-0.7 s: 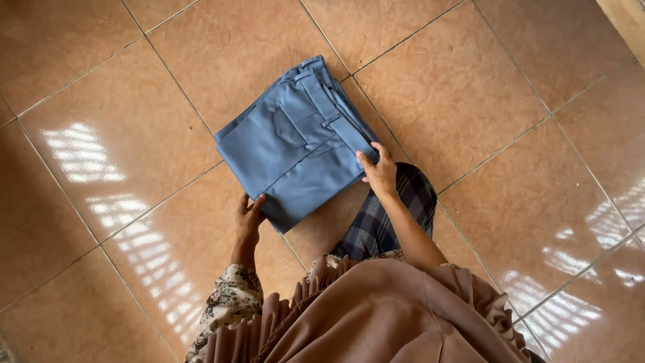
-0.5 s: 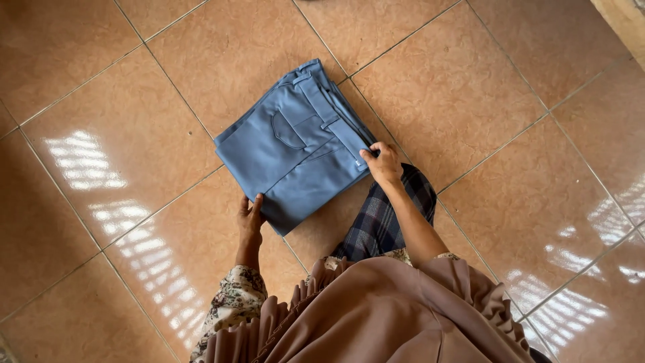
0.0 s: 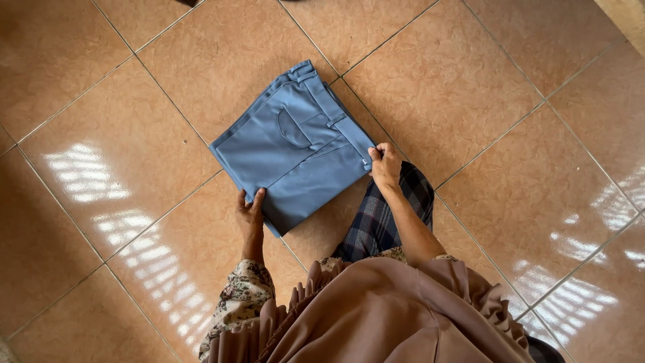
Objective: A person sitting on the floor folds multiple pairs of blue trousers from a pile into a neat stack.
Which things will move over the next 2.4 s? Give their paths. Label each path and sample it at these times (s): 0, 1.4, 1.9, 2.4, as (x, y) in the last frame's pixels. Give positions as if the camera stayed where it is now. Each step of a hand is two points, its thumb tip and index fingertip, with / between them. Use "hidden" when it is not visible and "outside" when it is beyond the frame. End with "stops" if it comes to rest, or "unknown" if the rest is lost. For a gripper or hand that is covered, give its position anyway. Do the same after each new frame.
folded blue trousers: (291, 147) (350, 166) (350, 166) hidden
left hand: (262, 189)/(247, 187) (451, 172)/(450, 148) (516, 246)/(529, 226) outside
right hand: (369, 149)/(375, 151) (476, 189)/(498, 175) (532, 271)/(555, 269) outside

